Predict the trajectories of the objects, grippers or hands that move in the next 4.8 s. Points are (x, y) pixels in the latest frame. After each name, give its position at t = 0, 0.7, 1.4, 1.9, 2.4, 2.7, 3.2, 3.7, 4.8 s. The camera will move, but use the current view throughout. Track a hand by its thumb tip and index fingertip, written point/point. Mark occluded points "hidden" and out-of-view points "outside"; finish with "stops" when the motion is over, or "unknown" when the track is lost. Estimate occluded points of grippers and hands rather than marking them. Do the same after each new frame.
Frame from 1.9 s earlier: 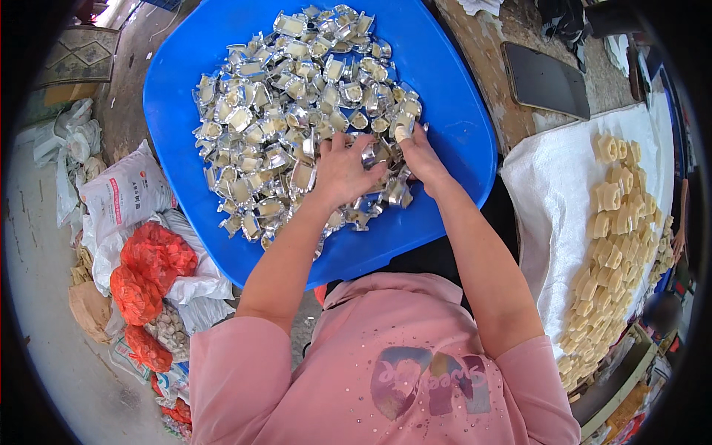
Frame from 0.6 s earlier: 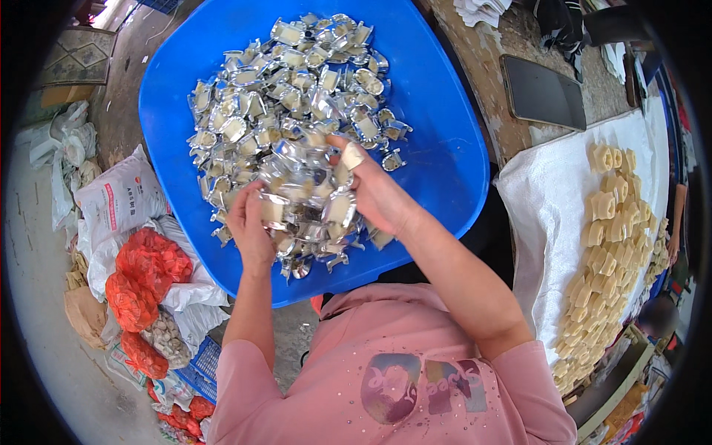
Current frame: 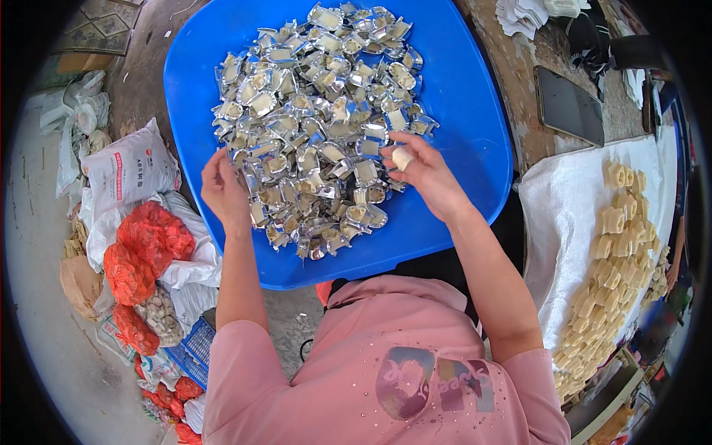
silver and cream plastic shell: hidden hidden (379, 177) (380, 182) (413, 217) (431, 230) (445, 237) (446, 248) (468, 263)
left hand: (226, 160)/(225, 149) (312, 195)/(314, 170) (316, 193)/(322, 178) (364, 207)/(367, 192) (401, 222)/(395, 213) (418, 237)/(413, 225) (434, 241)/(436, 233) (426, 243)/(433, 246) (457, 269)/(462, 266)
right hand: (391, 153)/(385, 138) (377, 207)/(366, 182) (394, 180)/(387, 170) (394, 186)/(391, 175) (417, 223)/(412, 203) (429, 237)/(436, 225) (439, 254)/(449, 233) (455, 262)/(456, 212) (472, 265)/(468, 235)

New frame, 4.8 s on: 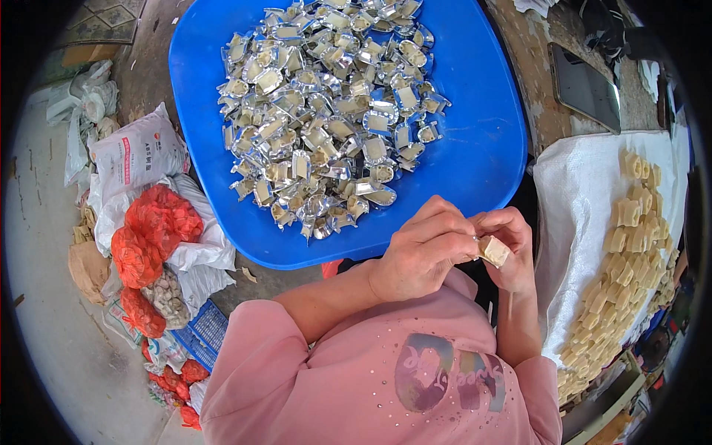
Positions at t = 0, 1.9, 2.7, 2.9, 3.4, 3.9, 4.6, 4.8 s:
silver and cream plastic shell: (478, 246) (456, 230) (471, 217) (469, 219) (471, 172) hidden hidden hidden
silver and cream plastic shell: hidden hidden hidden hidden hidden hidden (389, 163) (410, 164)
left hand: (467, 251)/(472, 248) (446, 224)/(448, 217) (461, 210)/(462, 207) (460, 211)/(459, 205) (431, 200)/(430, 171) (387, 176)/(386, 154) (394, 161)/(396, 153) (381, 157)/(391, 149)
right hand: (482, 248)/(480, 216) (469, 233)/(469, 223) (480, 223)/(482, 216) (477, 223)/(479, 218) (483, 172)/(482, 162) (460, 149)/(460, 131) (435, 169)/(433, 152) (433, 176)/(430, 152)

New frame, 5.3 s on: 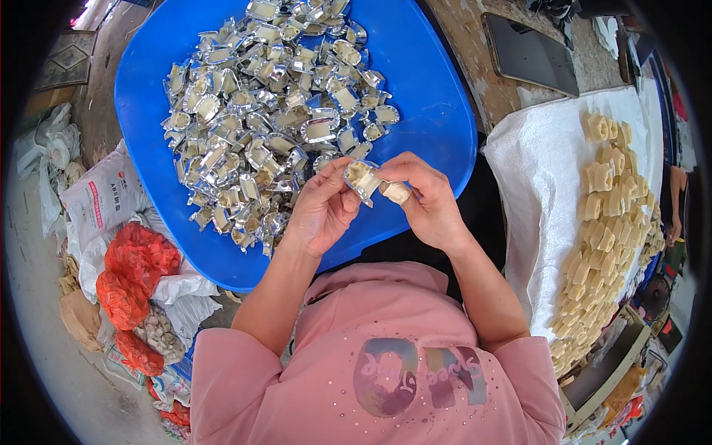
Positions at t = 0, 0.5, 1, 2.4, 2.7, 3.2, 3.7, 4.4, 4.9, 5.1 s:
silver and cream plastic shell: (363, 180) (377, 173) (396, 191) hidden hidden hidden hidden hidden hidden hidden
silver and cream plastic shell: hidden hidden hidden (354, 198) (374, 214) (383, 205) (397, 170) hidden hidden hidden
left hand: (335, 169)/(351, 160) (366, 184)/(364, 176) (380, 190)/(379, 183) (336, 202)/(332, 188) (362, 223)/(361, 214) (374, 208)/(373, 200) (276, 171)/(292, 138) (266, 145)/(265, 137) (300, 127)/(298, 107) (304, 127)/(308, 121)
right hand: (389, 191)/(377, 176) (393, 183)/(389, 170) (408, 189)/(403, 182) (373, 207)/(368, 182) (383, 227)/(380, 210) (389, 210)/(385, 200) (409, 172)/(407, 151) (394, 175)/(391, 154) (394, 185)/(387, 162) (392, 185)/(384, 162)

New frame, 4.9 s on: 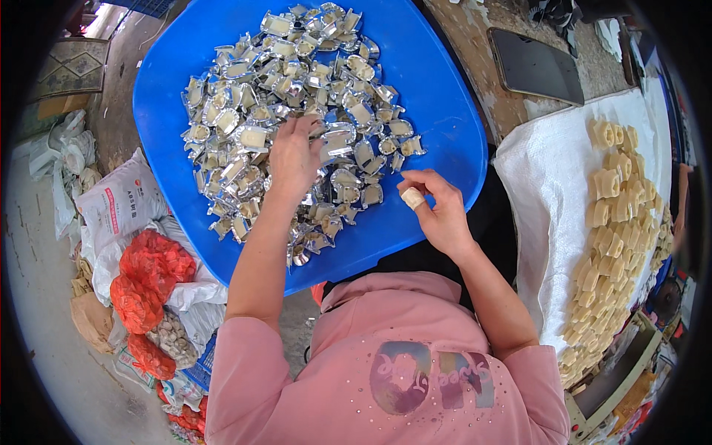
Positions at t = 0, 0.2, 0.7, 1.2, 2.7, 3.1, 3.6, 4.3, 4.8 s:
silver and cream plastic shell: hidden (325, 142) (403, 201) (410, 211) (434, 180) hidden hidden hidden hidden
silver and cream plastic shell: hidden hidden hidden hidden hidden (311, 140) (325, 162) (380, 202) (408, 200)
left hand: (317, 141)/(315, 122) (321, 141)/(326, 136) (390, 208)/(390, 199) (399, 221)/(393, 210) (371, 195)/(372, 167) (309, 150)/(307, 138) (305, 158)/(324, 144) (358, 176)/(382, 171) (395, 217)/(388, 204)
right hand: (408, 197)/(402, 175) (407, 197)/(399, 176) (407, 213)/(402, 206) (420, 221)/(420, 212) (448, 166)/(444, 155) (440, 168)/(442, 154) (423, 180)/(420, 164) (396, 201)/(386, 182) (412, 208)/(421, 194)

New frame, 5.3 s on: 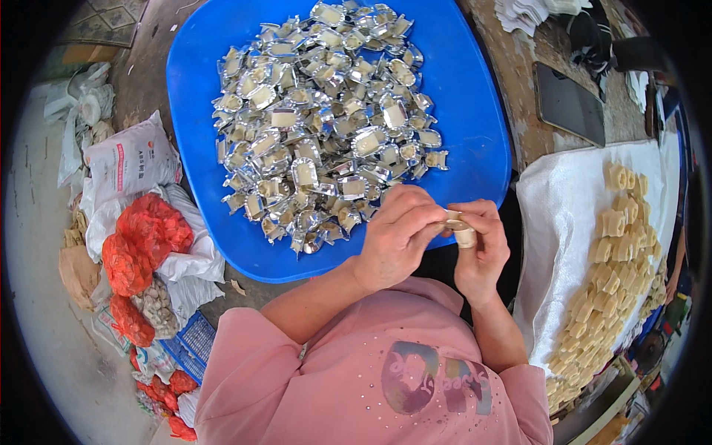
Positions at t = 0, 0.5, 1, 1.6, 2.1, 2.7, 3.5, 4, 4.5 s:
silver and cream plastic shell: (455, 220) (433, 210) hidden hidden hidden hidden hidden hidden hidden
handful of silver plastic shells: hidden hidden (344, 168) (394, 121) hidden hidden hidden hidden hidden
left hand: (442, 224)/(441, 215) (415, 216)/(410, 193) (360, 198)/(360, 163) (401, 122)/(388, 97) (355, 189)/(368, 158) (354, 178)/(366, 163) (358, 174)/(366, 151) (369, 190)/(379, 155) (441, 178)/(446, 147)
right hand: (452, 224)/(459, 215) (440, 209)/(440, 196) (453, 149)/(456, 119) (443, 181)/(446, 155) (417, 192)/(409, 158) (439, 162)/(436, 136) (560, 398)/(557, 387) unknown

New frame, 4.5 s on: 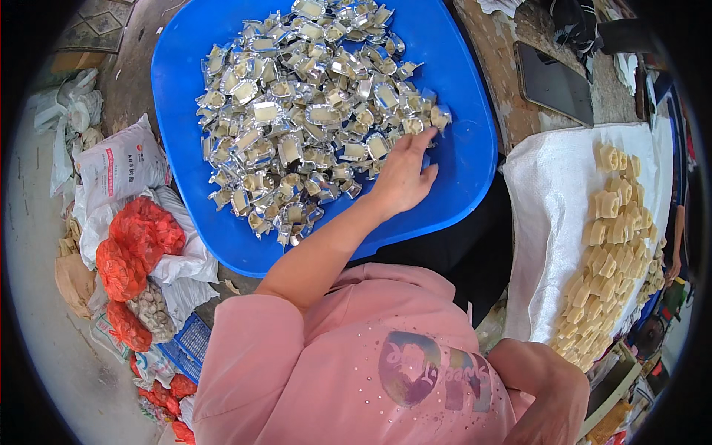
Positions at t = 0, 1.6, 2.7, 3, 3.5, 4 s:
handful of silver plastic shells: hidden (292, 207) (308, 191) (329, 183) (373, 107) (394, 100)
left hand: (427, 165)/(431, 133) (261, 201)/(258, 200) (260, 167)/(288, 166) (280, 166)/(297, 161) (359, 119)/(325, 95) (451, 164)/(455, 123)

